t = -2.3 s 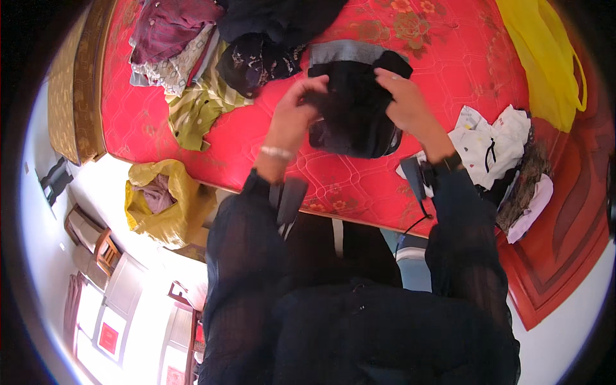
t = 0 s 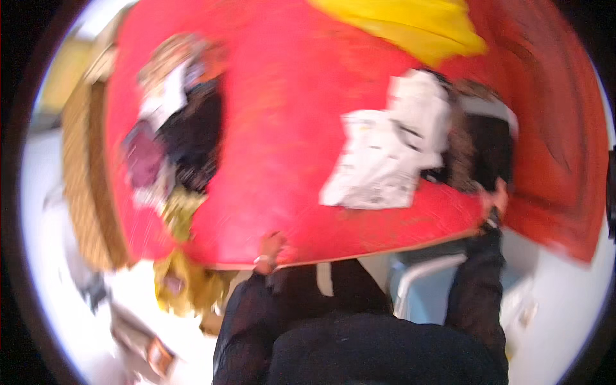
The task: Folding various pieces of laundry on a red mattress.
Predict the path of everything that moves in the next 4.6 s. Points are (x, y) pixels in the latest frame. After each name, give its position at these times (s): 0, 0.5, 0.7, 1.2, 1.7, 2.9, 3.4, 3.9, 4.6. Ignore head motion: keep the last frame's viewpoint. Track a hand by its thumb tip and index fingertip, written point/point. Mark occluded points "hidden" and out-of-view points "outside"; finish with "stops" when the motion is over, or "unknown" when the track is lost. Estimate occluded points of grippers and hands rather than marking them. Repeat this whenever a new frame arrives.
black garment with gray band: (488, 142) (507, 149) stops
black T-shirt with script lettering: (195, 120) (195, 120) (195, 120) (226, 150) (280, 143) (249, 180) (204, 176) (211, 125) (252, 107)
navy garment with beige pattern: (195, 171) (195, 171) (192, 160) (230, 179) (276, 213) (293, 223) stops
left hand: (281, 233)/(284, 232) (257, 187)/(251, 188) (228, 166)/(216, 167) (293, 239)/(295, 234) (321, 281)/(324, 272) (236, 199)/(245, 187) (108, 249)/(106, 237) (85, 251)/(83, 243) (104, 229)/(101, 220)
right hand: (492, 190)/(467, 198) (514, 216)/(510, 215) (452, 216)/(451, 211) (313, 182)/(315, 181) (320, 180)/(327, 175) (274, 178)/(266, 161) (334, 83)/(328, 70) outside (462, 15)/(457, 2)

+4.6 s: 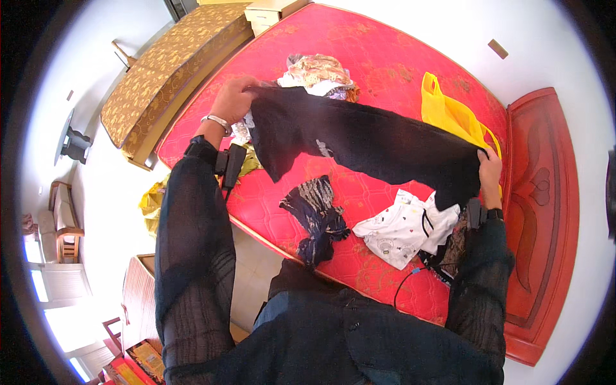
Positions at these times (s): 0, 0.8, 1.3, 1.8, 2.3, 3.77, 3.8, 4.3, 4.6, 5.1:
black T-shirt with script lettering: (361, 138) (341, 185) (335, 188) (331, 189) (368, 186) (381, 193) (382, 193) (378, 198) (375, 204) (374, 210)
left hand: (255, 93)/(257, 88) (271, 219)/(267, 216) (282, 167)/(265, 165) (270, 163)/(267, 162) (345, 179)/(350, 172) (356, 204)/(350, 196) (352, 201)/(346, 191) (358, 220)/(356, 213) (353, 234)/(349, 223) (348, 245)/(344, 247)
right hand: (480, 151)/(481, 146) (385, 274)/(385, 271) (393, 213)/(394, 207) (409, 211)/(418, 207) (387, 224)/(395, 217) (402, 213)/(406, 210) (403, 215)/(407, 214) (376, 211)/(369, 208) (373, 223)/(390, 220) (390, 240)/(390, 237)

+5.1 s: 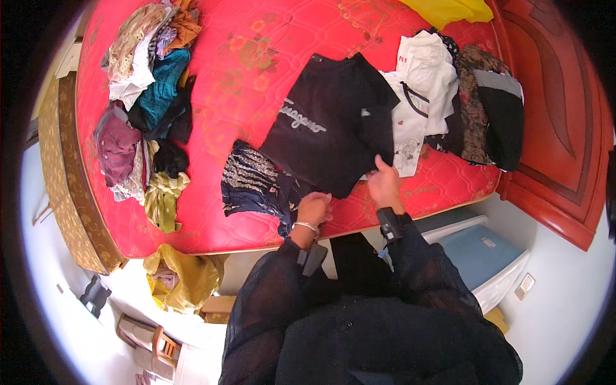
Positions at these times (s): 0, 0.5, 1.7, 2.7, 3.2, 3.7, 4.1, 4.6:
black T-shirt with script lettering: (332, 120) (345, 110) (317, 159) (329, 162) (98, 266) hidden (47, 268) hidden
left hand: (330, 195)/(328, 198) (317, 165)/(350, 136) (335, 236)/(326, 228) (306, 220)/(293, 206) unknown
right hand: (378, 156)/(376, 147) (333, 202)/(326, 187) (328, 222)/(326, 219) (352, 208)/(344, 193) unknown

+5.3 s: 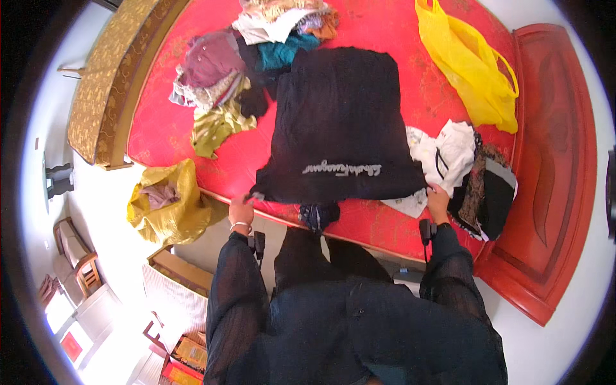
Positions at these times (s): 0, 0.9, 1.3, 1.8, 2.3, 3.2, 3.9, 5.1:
black T-shirt with script lettering: (340, 127) (344, 128) (343, 127) (342, 116) (340, 119) (336, 103) (361, 91) (431, 42)
left hand: (251, 202)/(249, 193) (287, 191)/(283, 185) (293, 200)/(295, 190) (295, 169)/(289, 156) (305, 151)/(295, 146) (347, 168)/(349, 153) (351, 139)/(333, 110) outside
right hand: (431, 189)/(431, 182) (390, 195)/(394, 187) (389, 198)/(388, 186) (389, 165)/(392, 152) (368, 146)/(374, 139) (376, 153)/(372, 144) (440, 86)/(439, 59) (557, 31)/(551, 20)

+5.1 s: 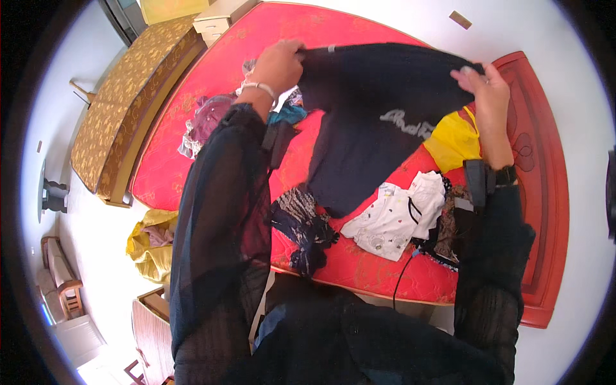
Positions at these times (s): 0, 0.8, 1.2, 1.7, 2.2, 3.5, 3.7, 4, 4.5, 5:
black T-shirt with script lettering: (375, 111) (342, 176) (344, 179) (342, 174) (344, 173) (356, 188) (411, 179) (483, 191) (468, 222) (468, 222)
navy garment with beige pattern: (301, 226) (301, 226) (301, 226) (301, 226) (301, 226) (301, 226) (301, 226) (301, 226) (301, 226) (308, 206)
left hand: (299, 50)/(301, 46) (290, 216)/(295, 213) (330, 215)/(341, 208) (326, 227)/(334, 220) (337, 206)/(335, 206) (342, 209)/(343, 206) (350, 213)/(347, 208) (326, 233)/(322, 226) (281, 259)/(275, 254) (291, 247)/(285, 247)
right hand: (468, 67)/(467, 59) (367, 255)/(365, 249) (362, 260)/(361, 253) (372, 251)/(371, 243) (390, 185)/(390, 176) (383, 190)/(380, 186) (433, 168)/(426, 164) (499, 196)/(501, 189) (433, 282)/(429, 283) (337, 243)/(337, 237)

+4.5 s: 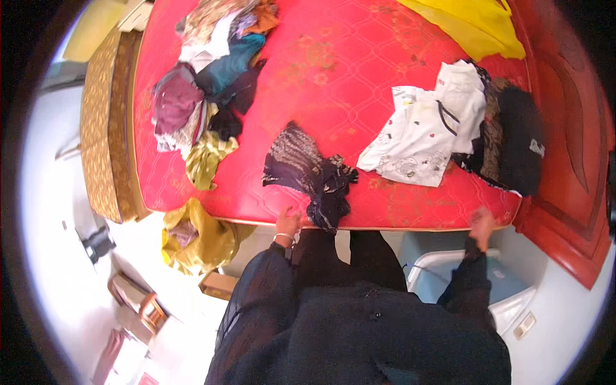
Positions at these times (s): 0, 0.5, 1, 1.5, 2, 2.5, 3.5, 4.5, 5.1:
navy garment with beige pattern: (310, 173) (303, 173) (292, 173) (266, 196) (181, 164) (198, 121) (311, 182) (321, 177) (542, 103)
left hand: (298, 213)/(292, 207) (306, 195)/(301, 194) (273, 170)/(274, 171) (283, 190)/(286, 178) (152, 173)/(146, 157) (113, 136)/(113, 115) (305, 230)/(311, 222) (297, 208)/(300, 198) (307, 222)/(307, 216)
right hand: (481, 206)/(476, 207) (353, 183)/(353, 173) (331, 178)/(335, 169) (323, 165)/(296, 155) (278, 90)/(255, 67) outside (364, 211)/(358, 209) (336, 195)/(337, 181) (579, 132)/(569, 117)

